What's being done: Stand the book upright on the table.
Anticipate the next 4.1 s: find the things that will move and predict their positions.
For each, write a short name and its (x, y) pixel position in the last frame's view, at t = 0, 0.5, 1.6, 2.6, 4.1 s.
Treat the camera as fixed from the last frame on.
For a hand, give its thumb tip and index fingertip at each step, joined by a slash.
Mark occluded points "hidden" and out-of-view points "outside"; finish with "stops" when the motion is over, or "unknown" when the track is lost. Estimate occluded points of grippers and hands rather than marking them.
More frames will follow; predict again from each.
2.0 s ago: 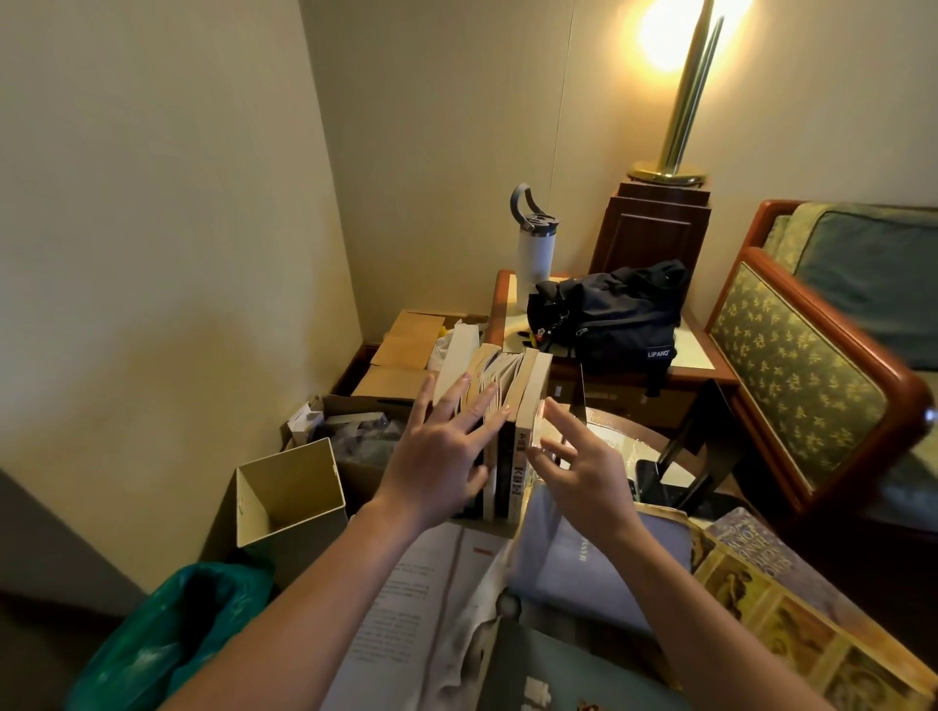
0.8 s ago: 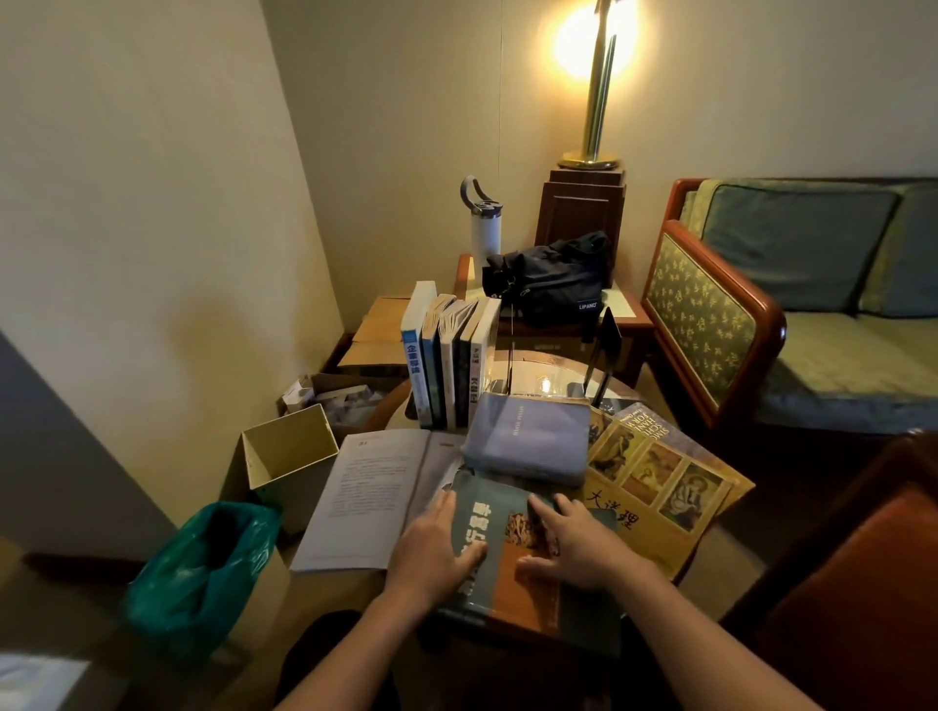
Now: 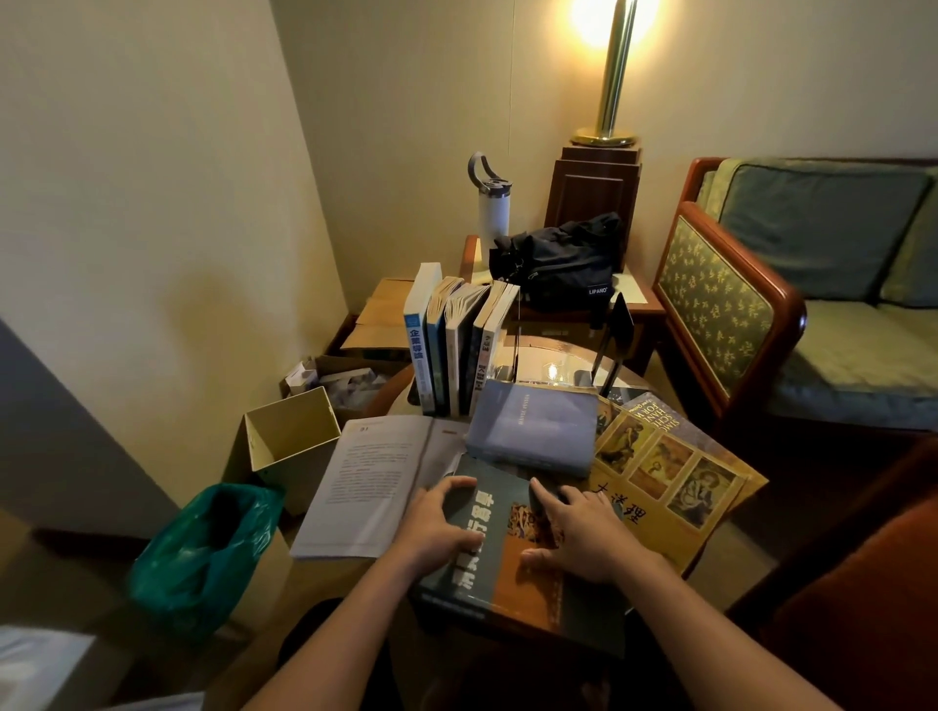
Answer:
teal and orange book: (520, 560) (518, 556) (513, 553) (483, 498) (594, 515)
left hand: (481, 541)/(475, 482) (482, 528)/(486, 489) (475, 499)/(486, 479) (494, 393)/(497, 357) (494, 403)/(510, 387)
right hand: (520, 554)/(532, 473) (518, 546)/(532, 471) (520, 527)/(533, 473) (490, 419)/(507, 387) (613, 424)/(621, 367)

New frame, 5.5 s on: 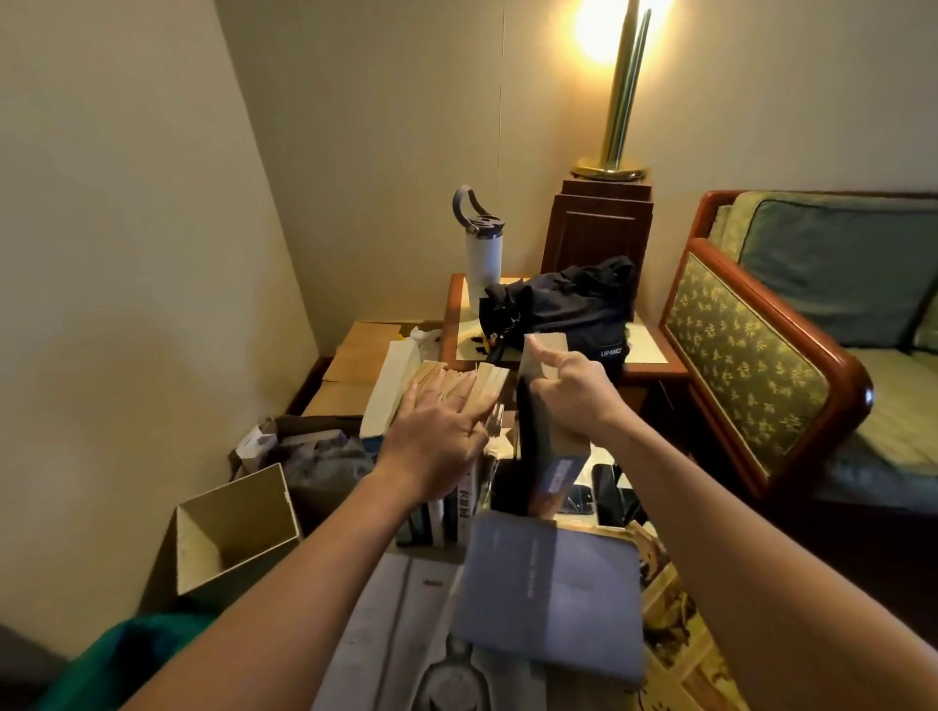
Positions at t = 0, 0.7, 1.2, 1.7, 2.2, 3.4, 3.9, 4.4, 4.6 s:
teal and orange book: (551, 432) (534, 453) (538, 454) (541, 459) (562, 493) stops
thick purple-blue book: (551, 594) (551, 594) (551, 594) (551, 594) (551, 594) (545, 625) (542, 624) (531, 635) (530, 638)
left hand: (485, 418)/(497, 383) (465, 410)/(464, 371) (474, 416)/(472, 370) (485, 432)/(475, 388) (490, 486)/(478, 423) (507, 652)/(477, 576) (479, 640)/(478, 577) (476, 619)/(488, 570) (480, 635)/(491, 581)
right hand: (536, 378)/(529, 334) (505, 399)/(538, 347) (501, 395)/(526, 347) (510, 404)/(555, 358) (532, 469)/(580, 402) (567, 635)/(613, 546) (565, 638)/(603, 548) (567, 634)/(602, 550) (569, 631)/(601, 556)

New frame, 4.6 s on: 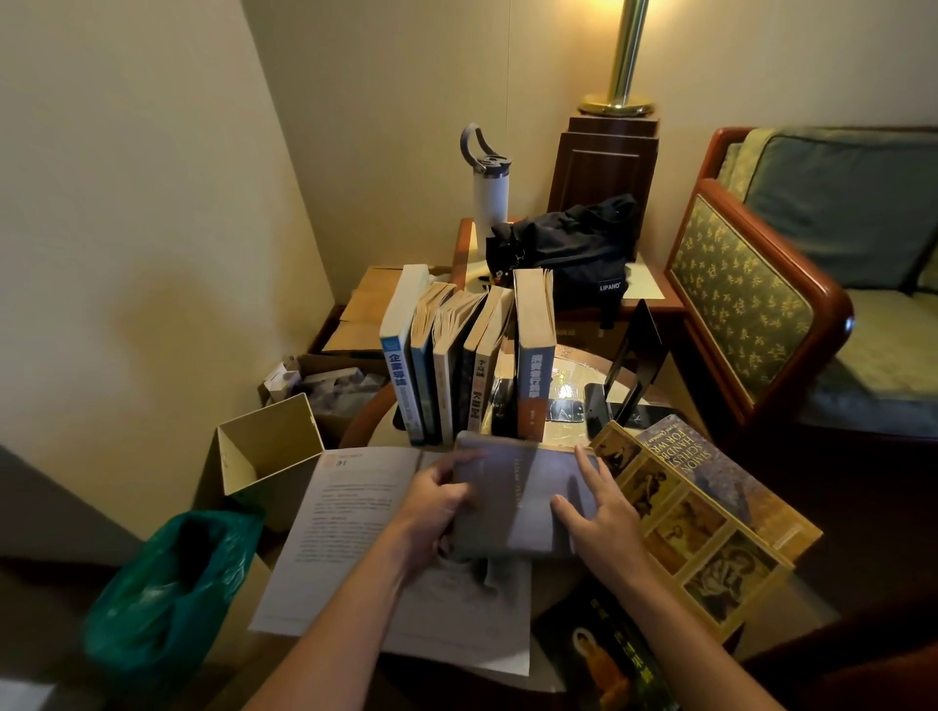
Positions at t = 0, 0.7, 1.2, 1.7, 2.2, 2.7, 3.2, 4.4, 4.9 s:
thick purple-blue book: (519, 495) (465, 509) (511, 520) (517, 544) (524, 535) (532, 509) (499, 446) (491, 388) (487, 378)
left hand: (478, 491)/(488, 454) (461, 464)/(468, 400) (489, 474)/(496, 441) (499, 500)/(506, 455) (488, 488)/(493, 437) (495, 366)/(511, 339) (453, 373)/(469, 319) (441, 364)/(466, 315) (443, 363)/(454, 324)
right hand: (552, 495)/(582, 440) (476, 489)/(476, 453) (516, 460)/(532, 405) (486, 476)/(522, 399) (511, 465)/(527, 394) (544, 447)/(534, 398) (510, 398)/(512, 348) (495, 353)/(493, 304) (467, 321)/(470, 285)

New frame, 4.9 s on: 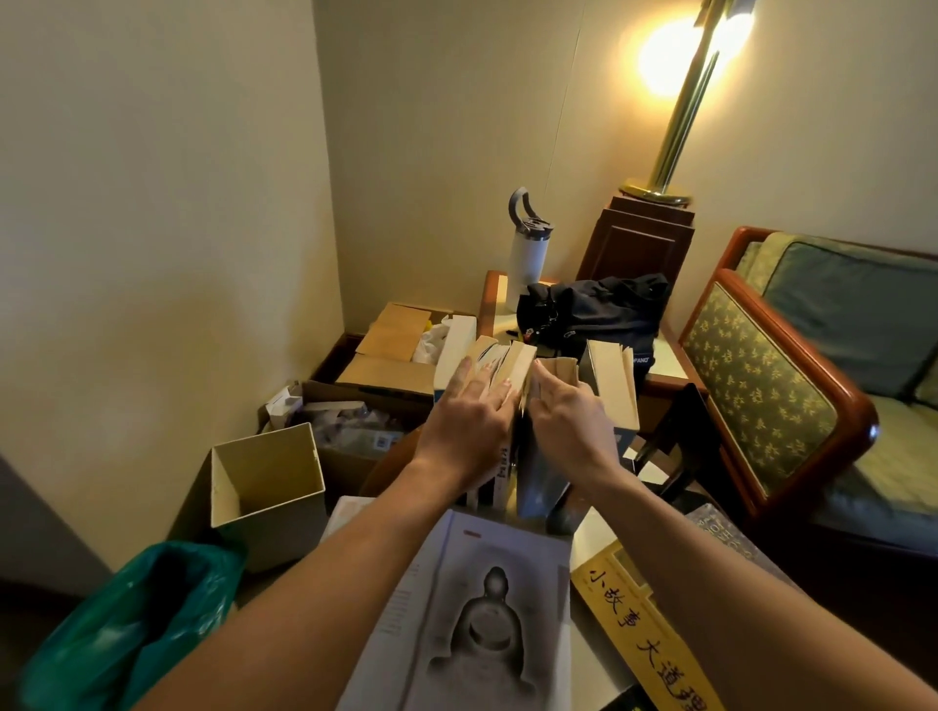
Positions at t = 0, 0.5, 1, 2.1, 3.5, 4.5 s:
thick purple-blue book: (545, 447) (539, 450) (547, 459) (568, 478) (546, 432) (532, 432)
left hand: (500, 425)/(514, 385) (461, 430)/(490, 370) (464, 421)/(505, 370) (500, 438)/(532, 373) (494, 445)/(521, 378) (487, 453)/(501, 383)
right hand: (535, 386)/(539, 350) (526, 393)/(536, 354) (537, 415)/(542, 366) (584, 426)/(576, 363) (535, 369)/(539, 341) (516, 431)/(535, 376)

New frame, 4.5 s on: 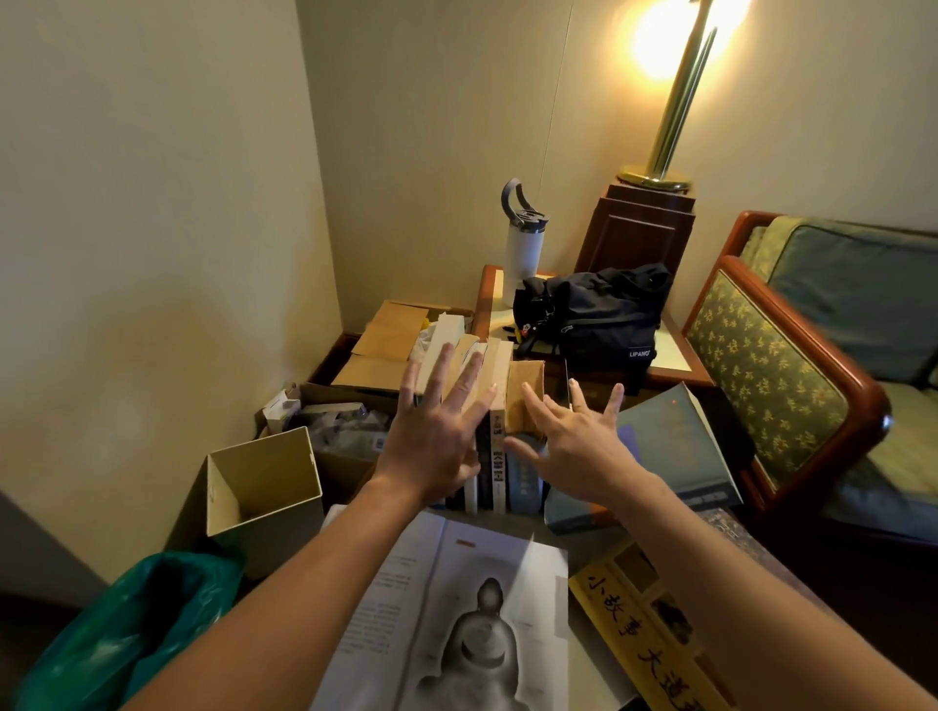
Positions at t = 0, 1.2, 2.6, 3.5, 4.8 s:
left hand: (478, 459)/(490, 385) (433, 437)/(448, 356) (466, 491)/(420, 405) (468, 479)/(421, 412) (496, 705)/(478, 617)
right hand: (506, 436)/(526, 377) (516, 466)/(531, 388) (479, 490)/(542, 419) (473, 505)/(536, 426) (593, 684)/(612, 597)

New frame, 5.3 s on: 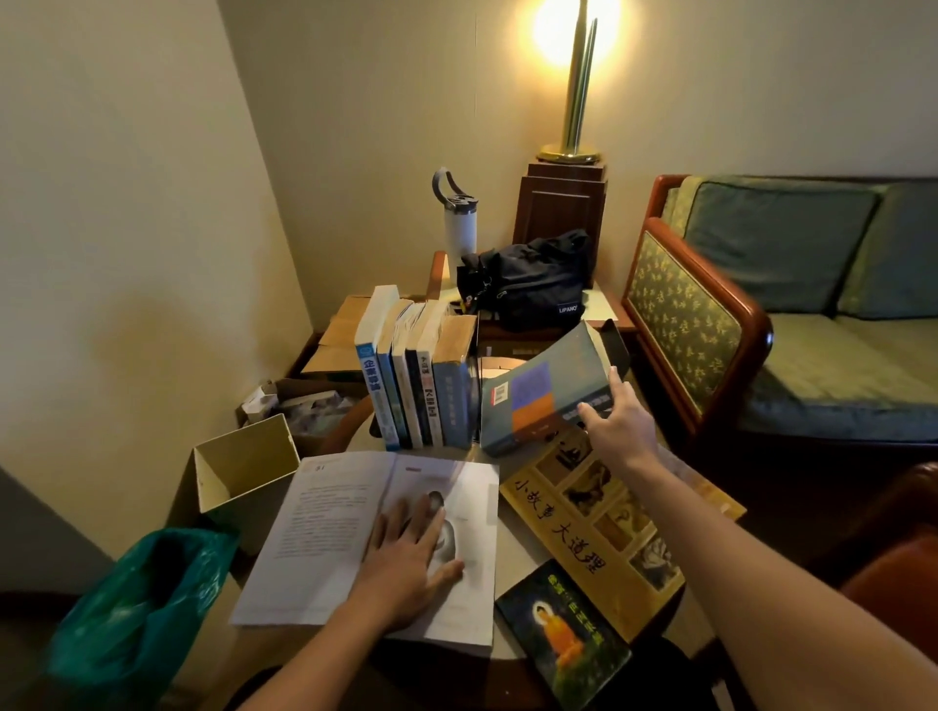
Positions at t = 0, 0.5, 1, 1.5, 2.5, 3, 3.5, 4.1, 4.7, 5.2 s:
teal and orange book: (547, 393) (540, 389) (490, 362) stops
yellow illustrated book: (601, 520) (601, 520) (601, 520) (601, 520) (593, 521) (597, 526) (604, 512) (603, 470) (578, 430) (561, 443)
left hand: (464, 564)/(442, 497) (422, 543)/(404, 487) (420, 530)/(398, 481) (440, 443)/(440, 396) (477, 388)/(492, 325) (476, 391)/(491, 327) stops
right hand: (581, 401)/(618, 364) (579, 379)/(610, 348) (488, 361)/(486, 329) (486, 383)/(502, 326) (608, 488)/(615, 460) (645, 541)/(657, 464) (662, 517)/(681, 448) (671, 427)/(667, 421) (603, 392)/(589, 373) (588, 366)/(575, 389)

